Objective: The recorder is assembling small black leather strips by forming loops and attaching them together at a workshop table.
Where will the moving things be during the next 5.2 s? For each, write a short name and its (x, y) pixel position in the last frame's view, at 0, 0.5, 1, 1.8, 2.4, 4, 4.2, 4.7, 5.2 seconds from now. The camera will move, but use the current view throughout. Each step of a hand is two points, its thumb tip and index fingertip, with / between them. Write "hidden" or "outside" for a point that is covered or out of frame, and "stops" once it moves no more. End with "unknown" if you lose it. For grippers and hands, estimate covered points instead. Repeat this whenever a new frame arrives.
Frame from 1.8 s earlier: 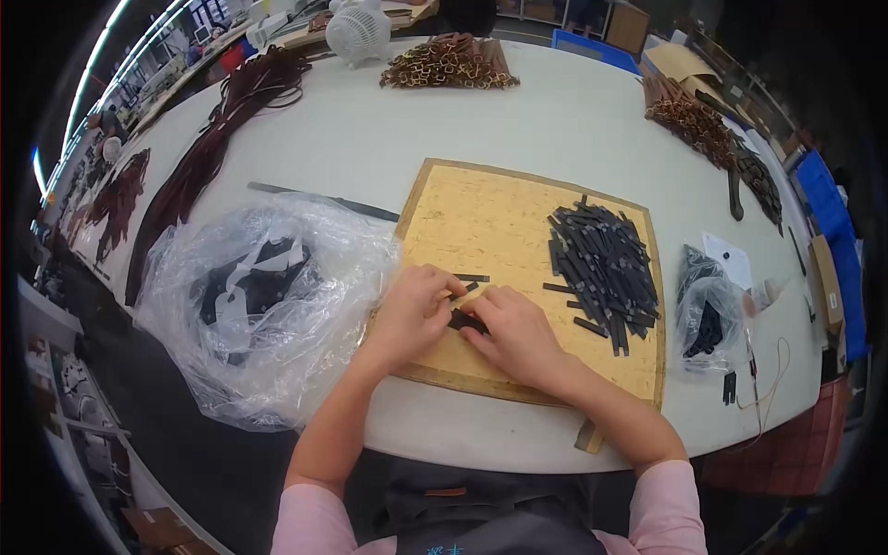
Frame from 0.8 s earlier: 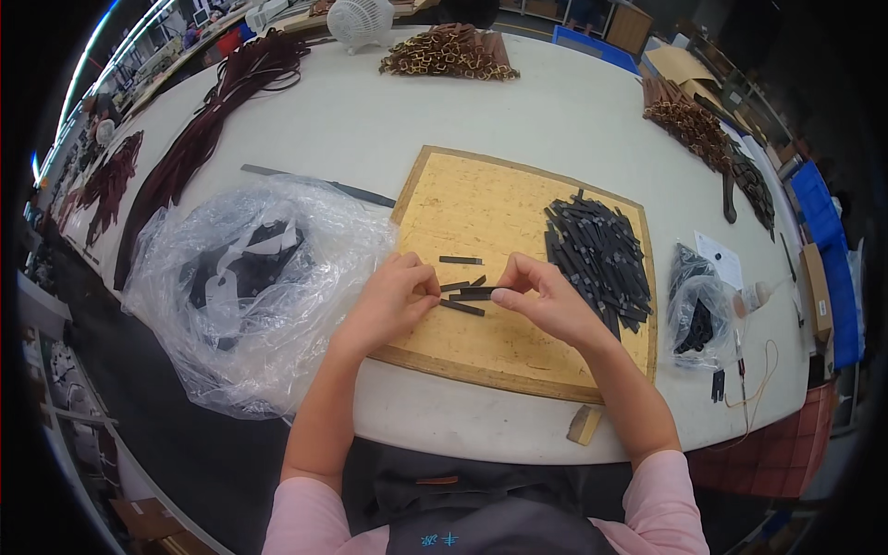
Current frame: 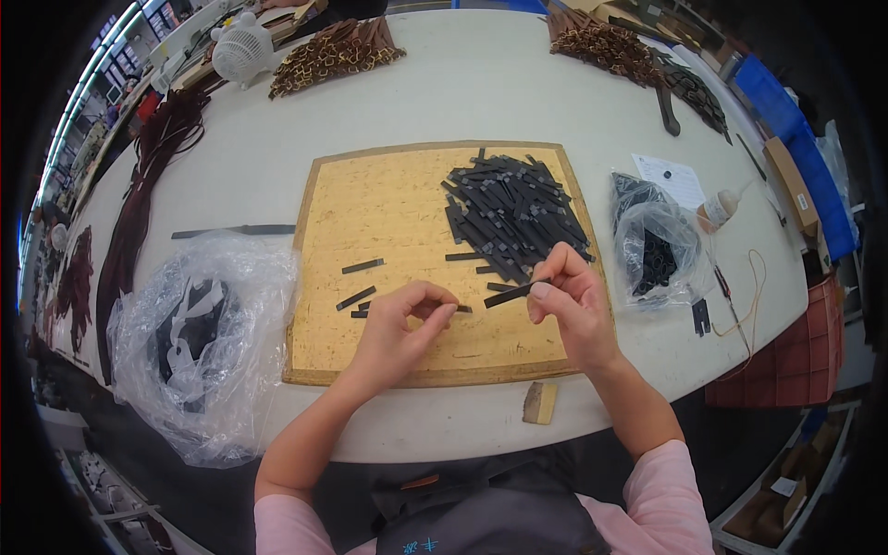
short black leather strip: (511, 294) (463, 356) (473, 349) (478, 341) (471, 348) (476, 340) (474, 338) (472, 343) (469, 345)
left hand: (451, 312)/(451, 305) (466, 355)/(473, 325) (469, 360)/(477, 335) (449, 350)/(461, 340) (454, 345)/(461, 337) (467, 349)/(463, 339) (459, 344)/(458, 341) (465, 351)/(458, 350) (462, 347)/(456, 348)
right hand: (532, 287)/(544, 287) (477, 338)/(482, 347) (480, 337)/(485, 349) (484, 338)/(483, 337) (486, 342)/(479, 343) (483, 344)/(484, 336) (491, 332)/(478, 327) (481, 343)/(477, 337) (477, 345)/(479, 348)

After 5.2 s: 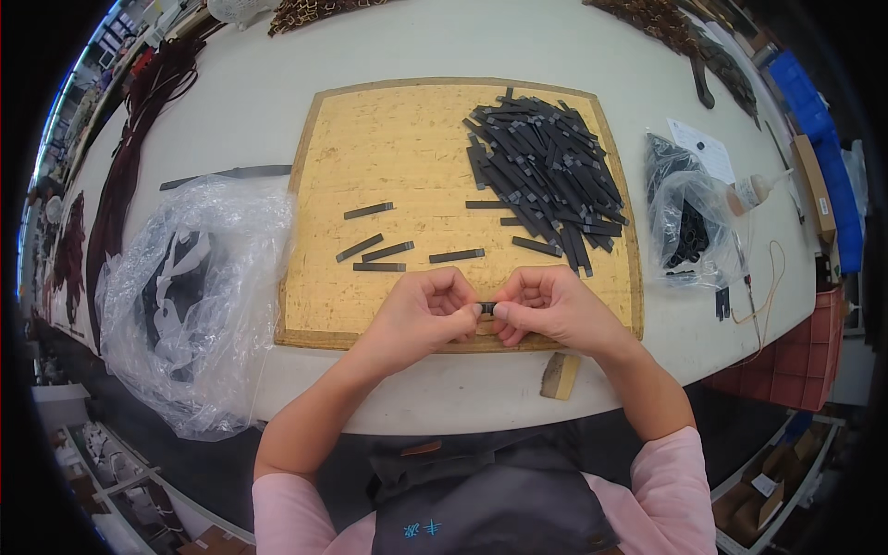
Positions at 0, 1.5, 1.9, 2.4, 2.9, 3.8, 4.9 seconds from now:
right hand: (497, 309)/(498, 312) (489, 303)/(495, 306) (488, 300)/(493, 305) (487, 300)/(492, 304) (487, 300)/(495, 306) (489, 304)/(494, 306) (503, 332)/(513, 318)

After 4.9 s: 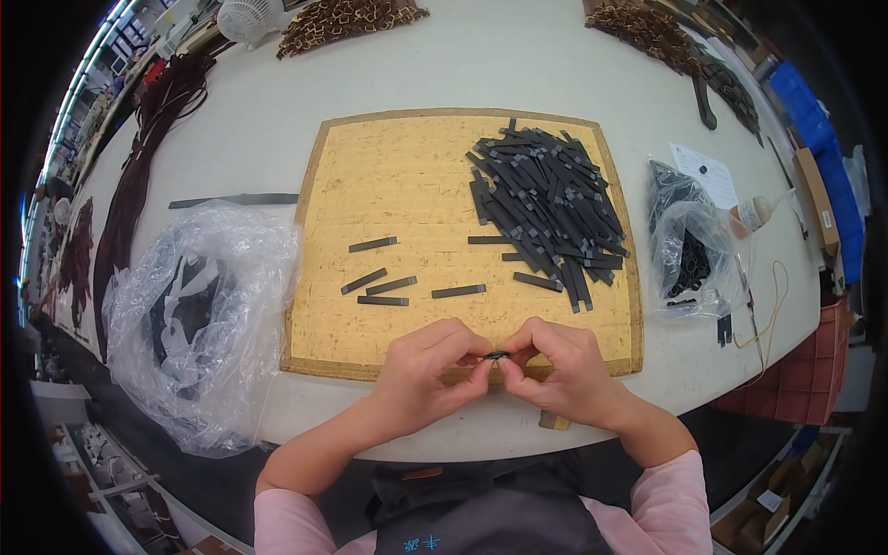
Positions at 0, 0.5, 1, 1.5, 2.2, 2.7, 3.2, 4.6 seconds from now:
left hand: (482, 365)/(484, 353) (475, 366)/(486, 352) (472, 368)/(487, 356) (472, 364)/(488, 347) (471, 363)/(488, 349) (473, 364)/(491, 350) (468, 354)/(483, 340) (486, 358)/(493, 342)
right hand: (502, 365)/(512, 353) (507, 369)/(509, 351) (511, 371)/(512, 356) (512, 369)/(512, 355) (512, 370)/(512, 357) (514, 370)/(516, 361) (501, 366)/(506, 348) (508, 347)/(500, 348)

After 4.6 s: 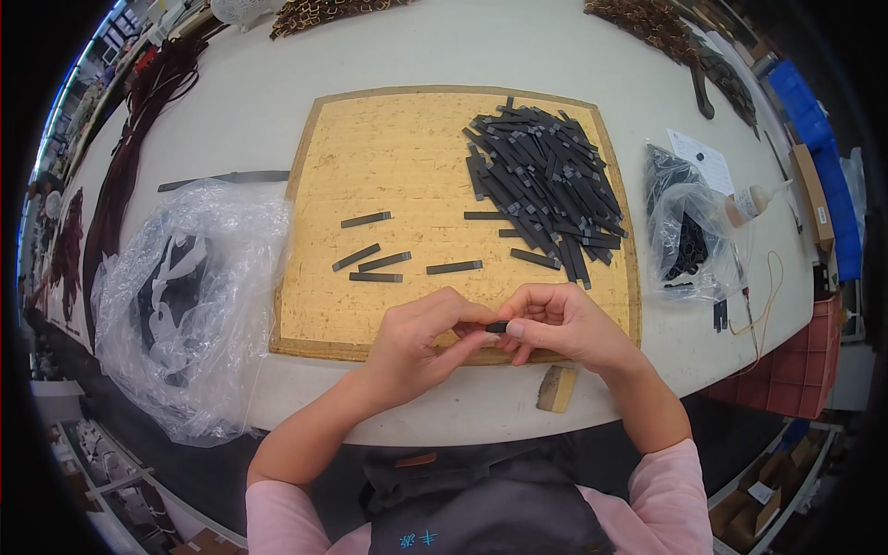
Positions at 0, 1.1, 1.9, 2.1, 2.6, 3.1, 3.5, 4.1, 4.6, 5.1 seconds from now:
short black leather strip: (495, 327) (497, 321) (496, 318) (497, 315) (491, 321) (494, 312) (495, 316) (500, 317) (494, 310) (492, 306)
left hand: (483, 337)/(491, 319) (479, 332)/(489, 315) (481, 325)/(488, 315) (485, 323)/(488, 311) (481, 324)/(484, 315) (481, 322)/(480, 310) (488, 326)/(485, 315) (488, 325)/(491, 318) (481, 318)/(485, 299) (479, 318)/(489, 291)
right hand: (507, 325)/(498, 326) (507, 324)/(498, 315) (506, 325)/(497, 306) (508, 318)/(501, 302) (503, 324)/(496, 307) (507, 320)/(496, 300) (505, 316)/(497, 302) (503, 313)/(504, 310) (510, 315)/(499, 298) (506, 320)/(507, 303)

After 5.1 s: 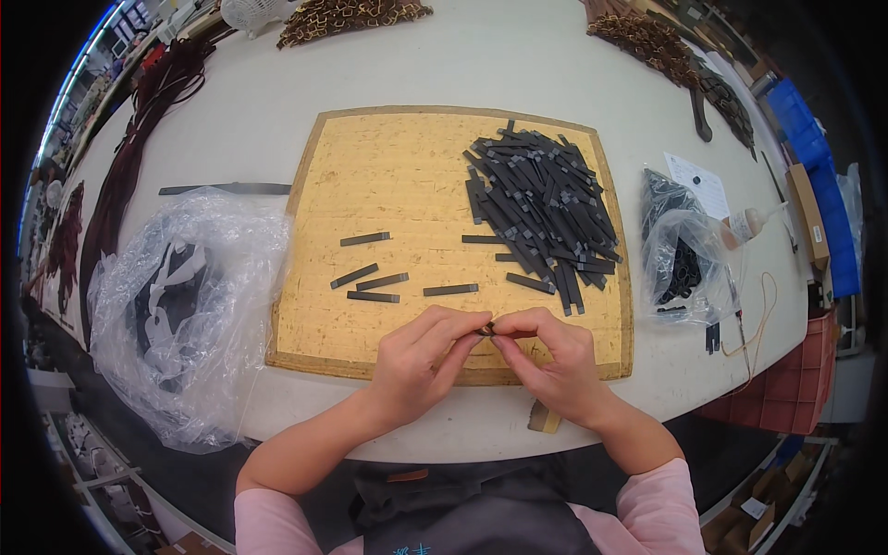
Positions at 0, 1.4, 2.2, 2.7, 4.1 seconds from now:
short black leather strip: (487, 329) (487, 322) (495, 319) (493, 319) (503, 349)
left hand: (474, 340)/(484, 315) (483, 330)/(478, 329) (484, 328)/(484, 326) (485, 330)/(483, 328) (498, 366)/(504, 333)
right hand: (500, 342)/(501, 326) (500, 335)/(499, 329) (499, 320)/(508, 321) (498, 327)/(506, 325) (517, 332)/(502, 346)

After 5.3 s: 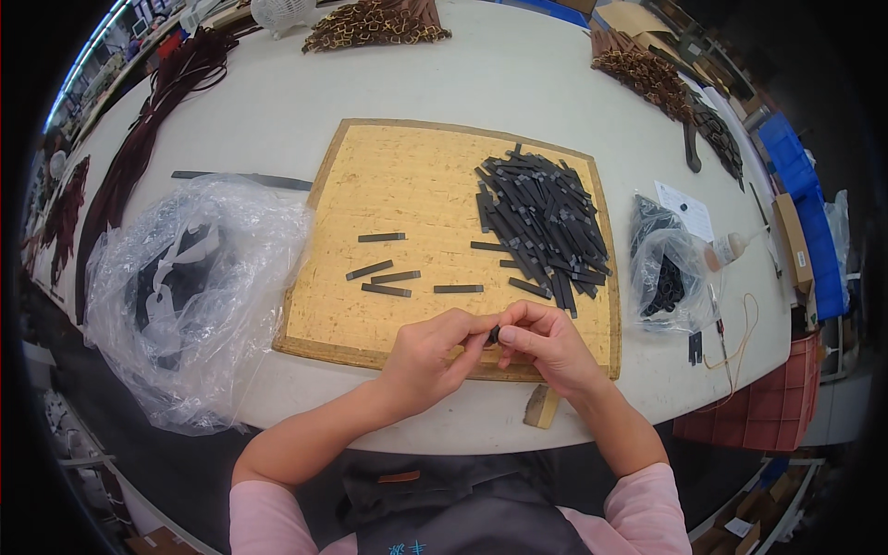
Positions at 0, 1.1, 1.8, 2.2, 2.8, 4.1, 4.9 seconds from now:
left hand: (477, 338)/(491, 320) (498, 355)/(501, 322) (483, 335)/(484, 321) (480, 335)/(483, 329) (478, 328)/(481, 323) (481, 338)/(479, 322) (479, 341)/(484, 338)

